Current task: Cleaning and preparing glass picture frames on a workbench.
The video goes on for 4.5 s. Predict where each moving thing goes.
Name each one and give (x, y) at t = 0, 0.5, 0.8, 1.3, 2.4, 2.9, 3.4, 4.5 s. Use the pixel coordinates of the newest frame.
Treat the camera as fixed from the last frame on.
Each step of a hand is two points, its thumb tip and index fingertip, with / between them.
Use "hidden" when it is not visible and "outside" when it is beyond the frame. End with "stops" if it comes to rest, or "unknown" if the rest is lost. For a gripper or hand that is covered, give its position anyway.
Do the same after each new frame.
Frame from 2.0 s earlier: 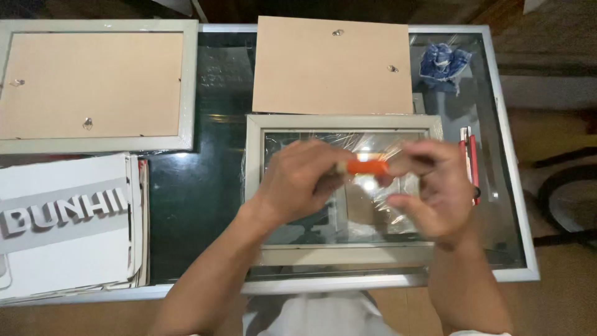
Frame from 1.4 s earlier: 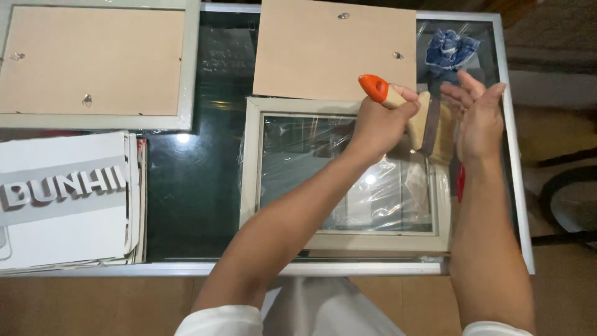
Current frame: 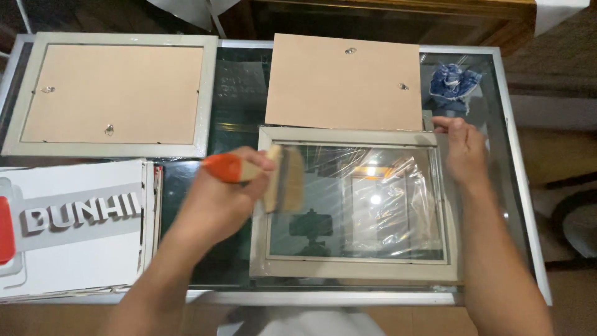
paintbrush with orange-tipped handle: (266, 175) (406, 179) (305, 193) (378, 209) (347, 116) (375, 94) (416, 96) (433, 116)
left hand: (264, 181)/(271, 175) (407, 178)/(408, 169) (304, 197)/(309, 189) (380, 217)/(383, 205) (352, 124)/(350, 118) (383, 105)/(375, 93) (413, 105)/(423, 88) (441, 111)/(438, 100)
right hand: (455, 121)/(436, 121) (459, 113)/(428, 117) (443, 119)/(422, 131) (448, 116)/(427, 132) (443, 125)/(430, 137) (445, 125)/(429, 138) (450, 119)/(431, 136) (471, 118)/(448, 130)

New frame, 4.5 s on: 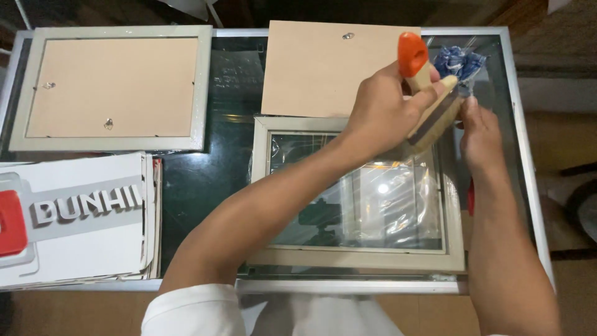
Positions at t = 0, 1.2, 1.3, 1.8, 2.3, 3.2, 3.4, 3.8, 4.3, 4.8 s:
paintbrush with orange-tipped handle: (426, 98) (312, 143) (253, 137) (409, 156) (210, 159) (324, 171) (335, 66) (363, 157) (374, 189) (392, 224)
left hand: (434, 92)/(432, 81) (313, 138)/(317, 128) (252, 133)/(255, 128) (407, 148)/(409, 143) (210, 158)/(209, 147) (335, 164)/(332, 160) (343, 69)/(340, 51) (376, 151)/(363, 145) (386, 186)/(372, 184) (407, 229)/(410, 225)
right hand: (472, 101)/(447, 114) (448, 124)/(451, 121) (446, 124)/(449, 119) (447, 129)/(449, 119) stops

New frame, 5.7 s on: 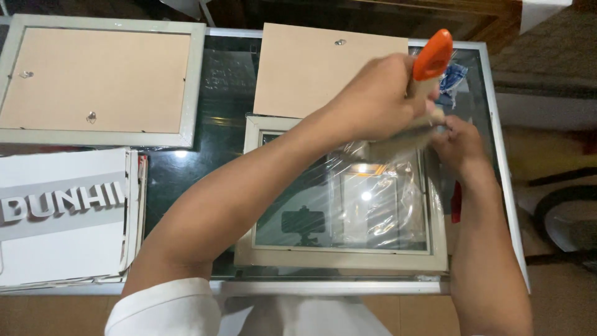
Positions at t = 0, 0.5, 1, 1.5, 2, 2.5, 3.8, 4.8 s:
paintbrush with orange-tipped handle: (417, 107) (468, 108) (395, 122) (360, 160) (342, 224) (310, 217) (309, 226) (359, 178)
left hand: (425, 107)/(425, 100) (458, 125)/(479, 106) (403, 121)/(396, 114) (375, 159)/(368, 156) (364, 227)/(330, 221) (322, 218)/(320, 217) (319, 225)/(317, 222) (373, 174)/(371, 170)

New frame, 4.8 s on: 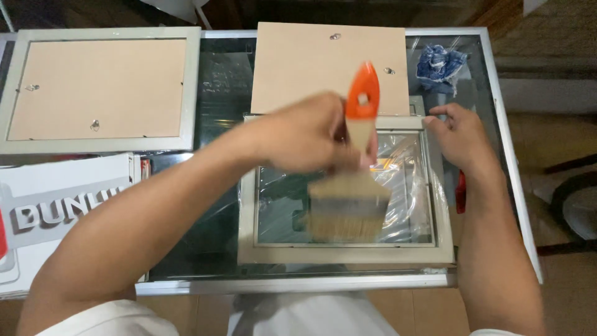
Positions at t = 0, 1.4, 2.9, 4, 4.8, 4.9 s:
paintbrush with orange-tipped handle: (353, 168) (377, 134) (238, 166) (325, 119) (380, 186) (403, 249)
left hand: (366, 163)/(365, 160) (385, 134)/(387, 124) (241, 169)/(230, 144) (259, 113)/(246, 119) (261, 114)/(248, 123) (261, 114)/(250, 124)
right hand: (431, 121)/(432, 114) (431, 122)/(431, 116) (392, 143)/(395, 110) (324, 129)/(312, 114) (383, 196)/(373, 183) (410, 268)/(378, 254)

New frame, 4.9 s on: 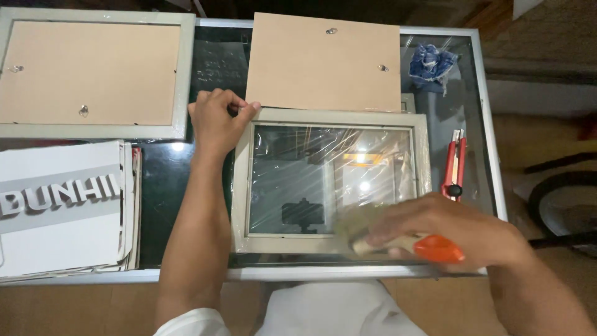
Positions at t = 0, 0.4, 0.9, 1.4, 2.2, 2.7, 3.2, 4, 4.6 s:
paintbrush with orange-tipped handle: (392, 241) (417, 188) (349, 203) (486, 207) (468, 161) (412, 129) (481, 163) (472, 160) (472, 160)
blue denim rag: (431, 66) (431, 66) (431, 66) (431, 66) (431, 66) (431, 66) (431, 66) (358, 138) (330, 133)
left hand: (257, 106)/(245, 115) (257, 106)/(244, 115) (249, 105)/(244, 107) (248, 105)/(245, 105) (249, 100)/(245, 107) (243, 98)/(233, 88) (244, 101)/(237, 94) (321, 140)/(314, 98) (323, 135)/(301, 101)
right hand: (397, 258)/(368, 245) (432, 191)/(405, 185) (341, 212)/(339, 192) (479, 210)/(470, 198) (468, 167)/(461, 149) (411, 136)/(404, 117) (479, 144)/(490, 161) (371, 129)/(375, 98) (340, 146)/(336, 118)

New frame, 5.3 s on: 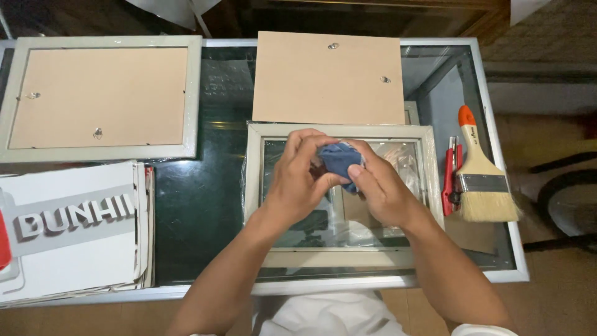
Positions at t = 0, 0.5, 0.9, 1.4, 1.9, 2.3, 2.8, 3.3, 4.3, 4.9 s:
blue denim rag: (340, 162) (398, 149) (263, 158) (348, 158) (409, 184) (272, 192) (389, 203) (271, 152) (324, 219) (404, 221)
left hand: (349, 178)/(335, 139) (256, 125)/(249, 126) (258, 127)/(249, 128) stops
right hand: (355, 164)/(336, 145) (398, 160)/(410, 145) (266, 170)/(269, 153) (346, 167)/(357, 150) (402, 191)/(416, 173) (273, 206)/(275, 180) (384, 210)/(400, 193) (279, 164)/(269, 144) (338, 233)/(313, 219) (421, 236)/(398, 219)

